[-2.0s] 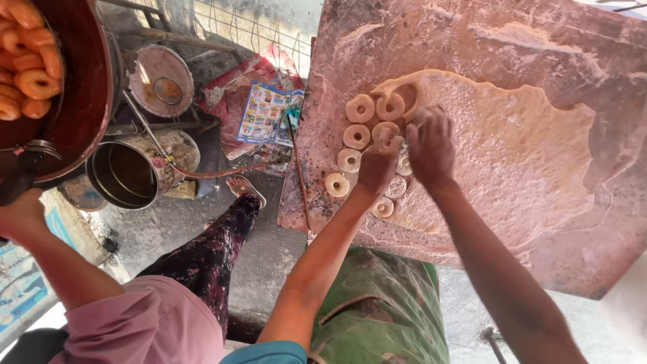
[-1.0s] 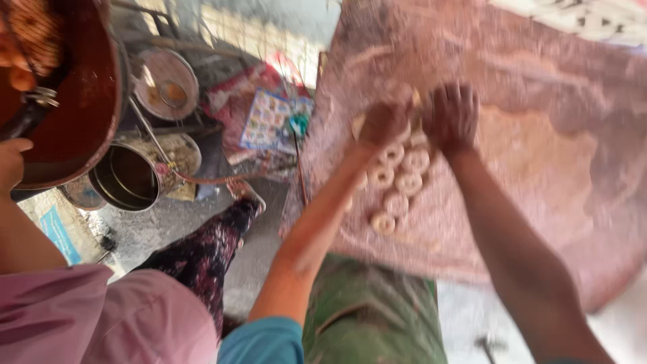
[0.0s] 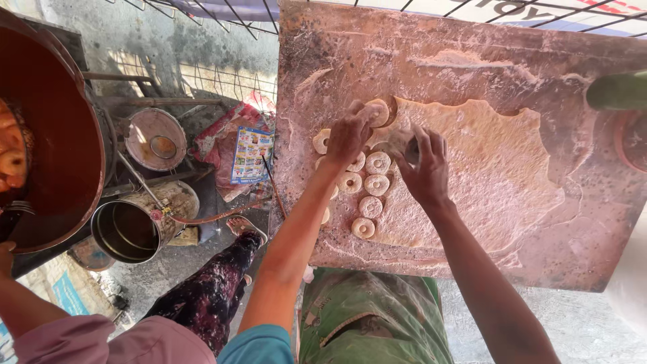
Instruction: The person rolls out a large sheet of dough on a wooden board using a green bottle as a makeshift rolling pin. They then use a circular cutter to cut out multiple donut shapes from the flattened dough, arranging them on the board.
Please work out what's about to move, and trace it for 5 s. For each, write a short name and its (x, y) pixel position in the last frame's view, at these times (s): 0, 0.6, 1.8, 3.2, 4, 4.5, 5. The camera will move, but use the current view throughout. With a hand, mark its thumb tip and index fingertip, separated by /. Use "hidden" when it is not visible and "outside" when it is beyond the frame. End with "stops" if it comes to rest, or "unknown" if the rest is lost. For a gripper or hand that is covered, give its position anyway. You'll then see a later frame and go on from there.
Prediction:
metal donut cutter: (406, 148) (399, 173) (455, 238) (425, 272) (405, 263) (400, 244) (404, 198)
raw dough ring: (376, 112) (385, 130) stops
handful of dough scraps: hidden hidden hidden (375, 280) (353, 272) (357, 241) hidden
left hand: (372, 114)/(375, 111) (385, 169)/(383, 165) (363, 258)/(358, 254) (381, 279)/(383, 267) (366, 267)/(363, 263) (374, 226)/(369, 219) (390, 213)/(384, 205)
right hand: (393, 152)/(413, 121) (388, 184)/(407, 155) (438, 241)/(470, 222) (423, 280)/(433, 254) (400, 276)/(411, 254) (392, 254)/(401, 227) (395, 202)/(397, 195)

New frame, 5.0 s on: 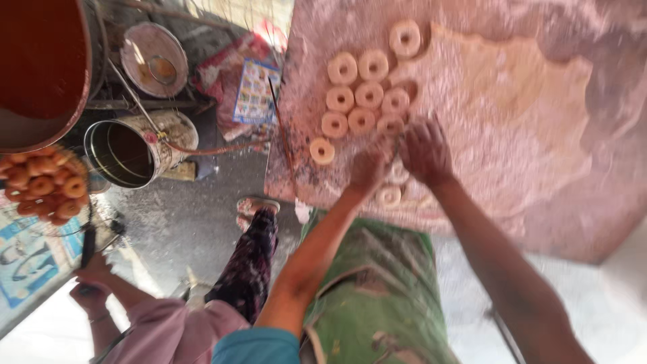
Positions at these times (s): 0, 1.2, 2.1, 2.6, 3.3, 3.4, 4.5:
metal donut cutter: (406, 144) (410, 90) (424, 67) (455, 98) (426, 177) (424, 179) (432, 241)
handful of dough scraps: hidden hidden (366, 108) (405, 89) (393, 171) hidden hidden
left hand: (390, 161)/(385, 152) (395, 115)/(397, 108) (389, 95)/(391, 98) (418, 92)/(416, 90) (396, 166)/(402, 161) (393, 171)/(402, 165) (378, 131)/(380, 109)
right hand: (396, 148)/(400, 140) (407, 93)/(419, 77) (423, 67)/(432, 37) (434, 121)/(458, 87) (412, 184)/(429, 156) (410, 189)/(427, 160) (414, 245)/(430, 219)

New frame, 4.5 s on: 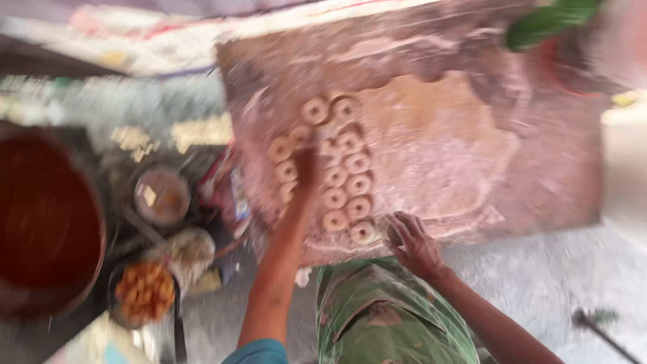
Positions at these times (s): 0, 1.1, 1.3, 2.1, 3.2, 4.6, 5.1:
metal donut cutter: (390, 231) hidden hidden outside (592, 105) (433, 185) (396, 181)
left hand: (326, 155)/(319, 136) outside outside (524, 195)/(490, 175) (323, 210)/(305, 199) (399, 196)/(397, 191) (397, 199)/(393, 197)
right hand: (389, 242)/(390, 212) outside outside (646, 180)/outside (405, 171)/(404, 126) (434, 193)/(432, 165) (403, 197)/(396, 180)

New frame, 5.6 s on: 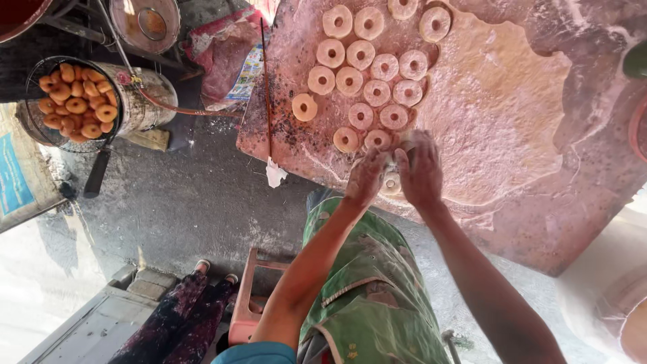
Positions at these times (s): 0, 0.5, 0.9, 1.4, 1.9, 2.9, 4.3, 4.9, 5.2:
metal donut cutter: (408, 148) (424, 139) (399, 143) (435, 95) (450, 73) (435, 82) (441, 160) (469, 198) (509, 258)
handful of dough scraps: hidden hidden (364, 143) hidden hidden (394, 86) (410, 149) (463, 192) (500, 221)
left hand: (385, 160)/(389, 150) (389, 134)/(390, 131) (389, 130)/(385, 118) (410, 112)/(422, 99) (420, 92)/(417, 92) (429, 65)/(426, 54) (416, 155)/(415, 151) (395, 196)/(401, 191) (520, 232)/(516, 225)
right hand: (397, 150)/(411, 133) (407, 149)/(426, 125) (398, 140)/(409, 118) (428, 102)/(441, 85) (433, 86)/(461, 58) (439, 70)/(452, 49) (430, 173)/(456, 146) (462, 205)/(498, 189) (515, 264)/(551, 259)

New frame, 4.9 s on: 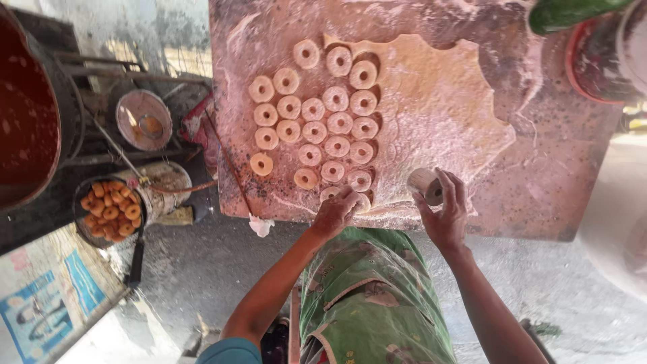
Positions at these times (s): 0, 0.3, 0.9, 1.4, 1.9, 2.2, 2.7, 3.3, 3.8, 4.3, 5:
metal donut cutter: (426, 185) (481, 229) (624, 339) (557, 182) (550, 155) (550, 155) (550, 155) (537, 153) (485, 182) (397, 178) (378, 186)
handful of dough scraps: (401, 186) (434, 205) outside hidden hidden hidden hidden hidden hidden hidden hidden
left hand: (357, 205)/(359, 200) (459, 209)/(454, 203) outside (380, 231)/(373, 218) (267, 205)/(265, 197) (268, 190)/(266, 180) (350, 195)/(351, 182) (467, 177)/(452, 136) (433, 88)/(402, 53) (366, 129)/(365, 126) (346, 180)/(345, 176)
right hand: (416, 195)/(437, 171) (485, 238)/(520, 222) (629, 351)/outside (550, 205)/(580, 175) (369, 159)/(377, 111) (372, 187)/(373, 142) (378, 211)/(384, 166) (525, 159)/(548, 136) (473, 177)/(496, 160) (395, 190)/(400, 157) (372, 192)/(367, 173)

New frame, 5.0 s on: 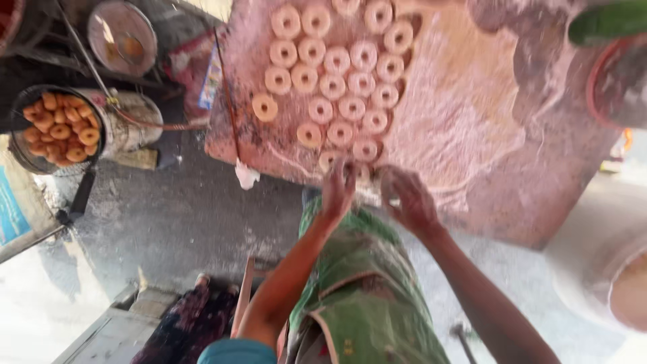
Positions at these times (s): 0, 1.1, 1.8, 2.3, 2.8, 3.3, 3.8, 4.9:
metal donut cutter: (389, 188) (421, 119) (426, 81) (439, 62) (452, 43) (450, 51) (478, 17) (467, 74)
handful of dough scraps: hidden hidden (401, 93) (404, 74) (407, 54) (397, 50) (394, 42) (436, 53)
left hand: (355, 172)/(356, 167) (394, 140)/(392, 135) (406, 111)/(404, 108) (408, 92)/(410, 87) (410, 54)/(409, 55) (406, 46)/(406, 51) (410, 26)/(408, 36) (432, 61)/(443, 49)
right hand: (382, 193)/(385, 172) (403, 129)/(407, 116) (413, 102)/(421, 83) (427, 63)/(446, 48) (432, 50)/(454, 26) (444, 59)/(462, 25) (463, 16)/outside (450, 80)/(490, 44)

